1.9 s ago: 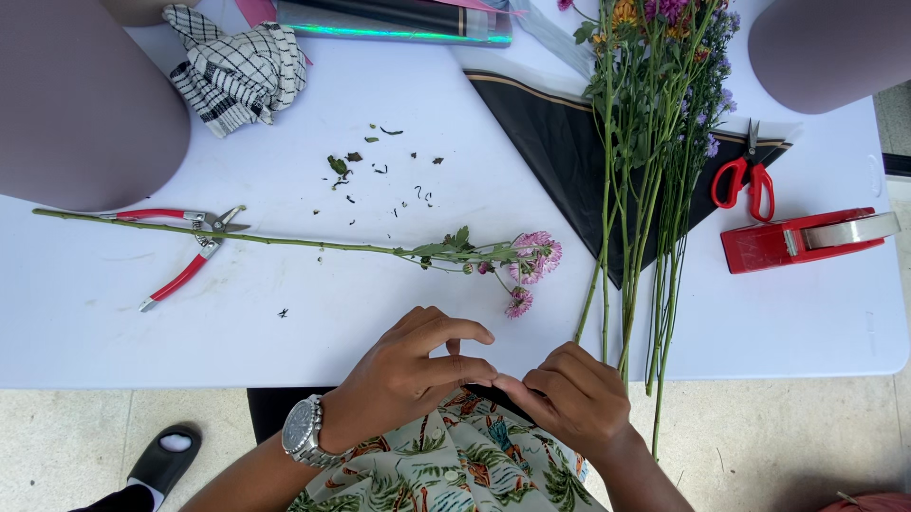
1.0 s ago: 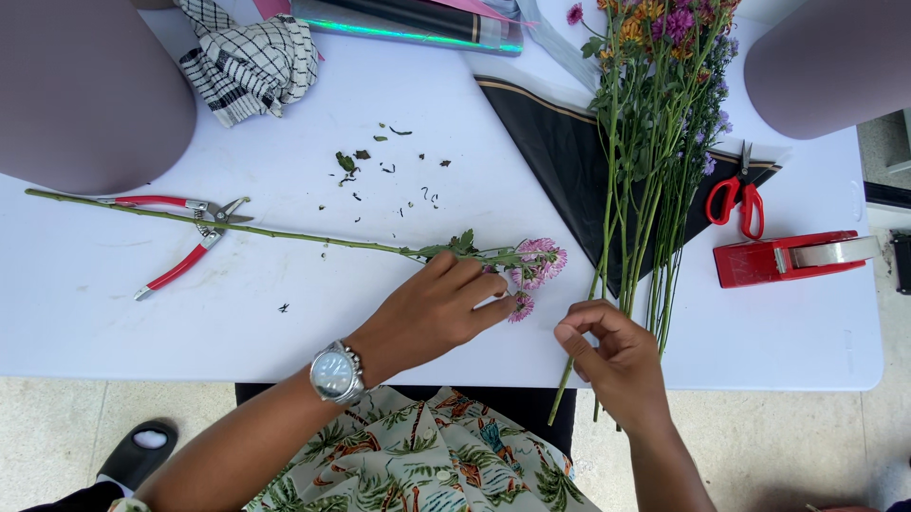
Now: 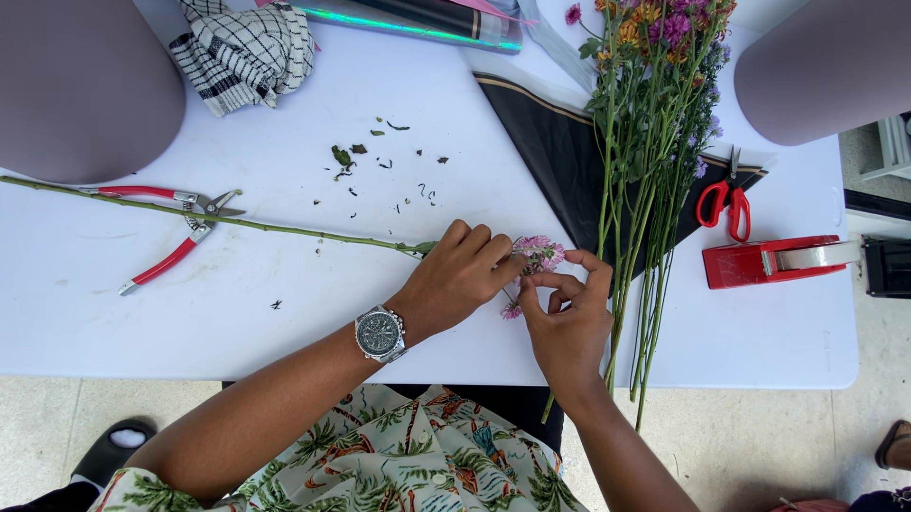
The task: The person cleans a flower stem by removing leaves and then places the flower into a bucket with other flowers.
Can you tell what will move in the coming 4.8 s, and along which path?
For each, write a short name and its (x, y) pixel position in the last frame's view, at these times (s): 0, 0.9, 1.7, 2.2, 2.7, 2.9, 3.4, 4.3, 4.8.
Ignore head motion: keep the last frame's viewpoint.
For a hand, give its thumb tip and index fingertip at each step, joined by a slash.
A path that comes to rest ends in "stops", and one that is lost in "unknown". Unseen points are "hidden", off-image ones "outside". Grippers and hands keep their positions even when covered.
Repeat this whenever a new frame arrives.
left hand: (498, 261)/(512, 260) (507, 258)/(509, 258) (506, 261)/(507, 260) (507, 258)/(506, 259) (505, 261)/(509, 257) (505, 266)/(507, 263) (508, 267)/(507, 267) (510, 262)/(510, 261) (518, 265)/(513, 261)
right hand: (526, 288)/(567, 255) (532, 282)/(574, 256) (531, 282)/(566, 257) (556, 294)/(574, 283) (567, 274)/(582, 277) (555, 274)/(570, 270) (550, 277)/(568, 241) (546, 273)/(565, 219) (540, 271)/(567, 207)

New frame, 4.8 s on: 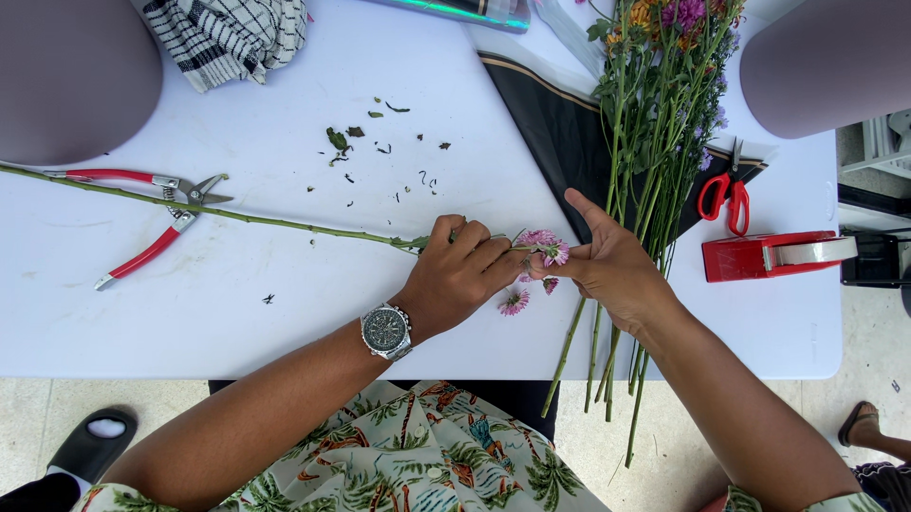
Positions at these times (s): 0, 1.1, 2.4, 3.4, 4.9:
right hand: (543, 266)/(570, 200) (528, 267)/(559, 187) (564, 271)/(553, 206) (555, 279)/(554, 268) (548, 285)/(560, 304)

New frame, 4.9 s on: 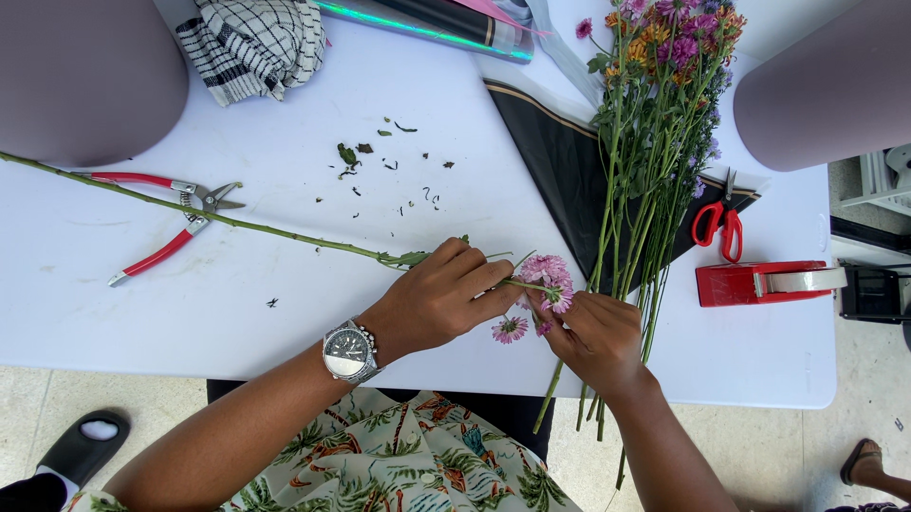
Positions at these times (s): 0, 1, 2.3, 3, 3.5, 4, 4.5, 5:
left hand: (512, 292)/(510, 290) (519, 290)/(514, 290) (518, 291)/(522, 287) (525, 288)/(522, 282) (523, 285)/(522, 280) (523, 281)/(525, 274) (519, 276)/(524, 269) (510, 272)/(520, 264)
right hand: (543, 302)/(554, 321) (540, 299)/(532, 315) (546, 304)/(534, 306) (542, 307)/(536, 296) (545, 294)/(539, 302) (540, 292)/(542, 284) (532, 292)/(531, 283) (529, 289)/(518, 276)

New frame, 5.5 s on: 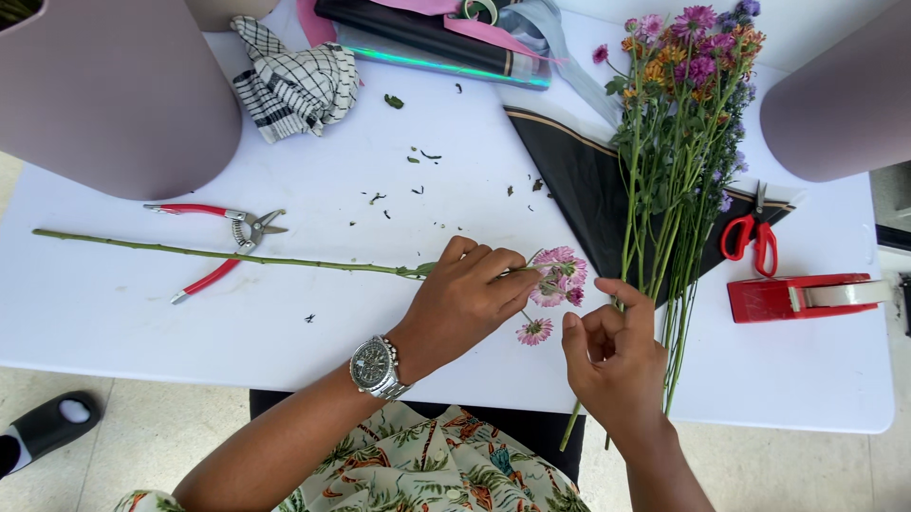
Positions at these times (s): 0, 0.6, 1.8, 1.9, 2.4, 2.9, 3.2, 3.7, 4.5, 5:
left hand: (528, 276)/(537, 274) (537, 285)/(536, 277) (541, 286)/(542, 280) (542, 287)/(545, 279) (544, 287)/(539, 283) (545, 292)/(542, 290) (545, 289)/(541, 288) stops
right hand: (568, 321)/(594, 290) (585, 304)/(556, 288) (572, 290)/(562, 273) (572, 290)/(564, 275) (579, 308)/(558, 293) (589, 306)/(567, 282) (597, 306)/(571, 282) (588, 307)/(579, 293) (592, 307)/(569, 289) (584, 298)/(565, 283)

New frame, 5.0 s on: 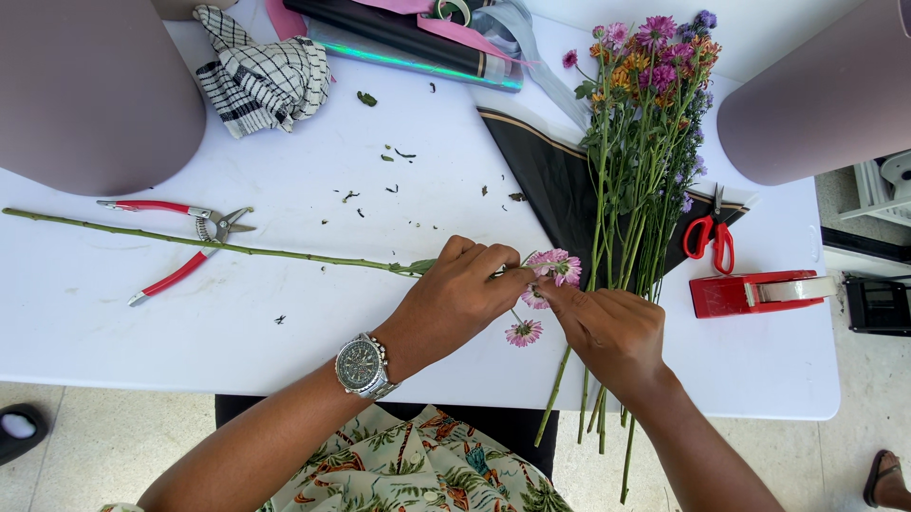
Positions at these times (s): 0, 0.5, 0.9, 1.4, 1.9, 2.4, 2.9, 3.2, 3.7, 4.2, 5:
pink chrysanthemum stem: (322, 259) (323, 261) (325, 262) (329, 264) (327, 267) (326, 271) (326, 274) (325, 266) (323, 275) (332, 276) (436, 286)
left hand: (515, 286)/(518, 281) (523, 286)/(521, 283) (527, 286)/(525, 283) (528, 289)/(527, 288) (530, 293)/(532, 288) (535, 297)/(531, 292) (534, 299)/(539, 290) (539, 297)/(539, 291) (534, 296)/(537, 289) (539, 295)/(537, 289) (655, 302)/(646, 299)
right hand: (556, 298)/(538, 283) (545, 290)/(547, 283) (548, 287)/(557, 287) (560, 295)/(568, 298) (559, 304)/(557, 293) (561, 310)/(548, 296) (565, 312)/(555, 296) (567, 317)/(556, 300) (572, 317)/(554, 294) (574, 318)/(552, 288) (409, 393)/(396, 398)

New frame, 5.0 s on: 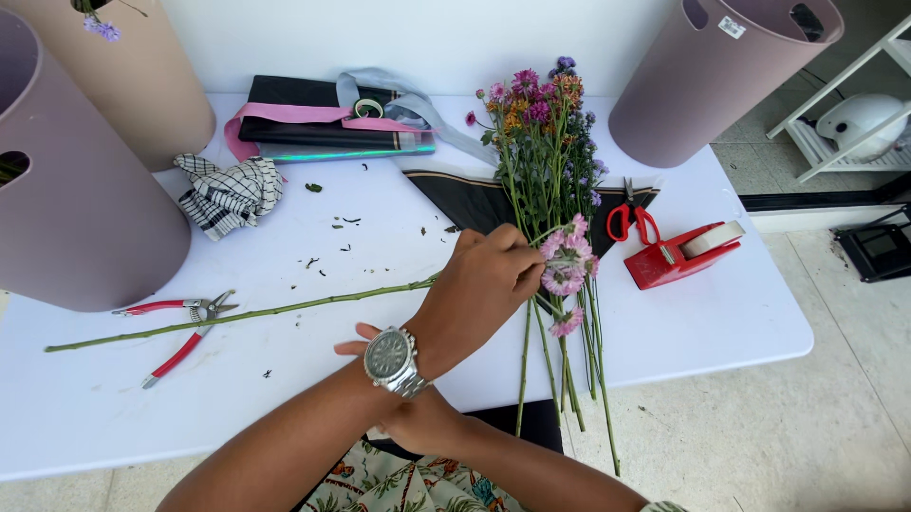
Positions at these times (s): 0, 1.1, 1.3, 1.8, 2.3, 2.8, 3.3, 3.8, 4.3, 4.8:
pink chrysanthemum stem: (363, 294) (528, 296) (547, 299) (559, 241) (524, 230) (514, 241) hidden hidden hidden hidden
left hand: (539, 265)/(535, 265) (481, 354)/(490, 319) (518, 350)/(527, 323) (558, 293)/(560, 285) (529, 281)/(532, 271) (417, 335)/(420, 351) outside outside outside outside
right hand: (384, 408)/(373, 413) (520, 274)/(507, 272) (558, 244)/(545, 246) (555, 191)/(553, 198) (527, 193)/(542, 181) (440, 264)/(426, 230) (109, 248)/(91, 236) outside outside outside

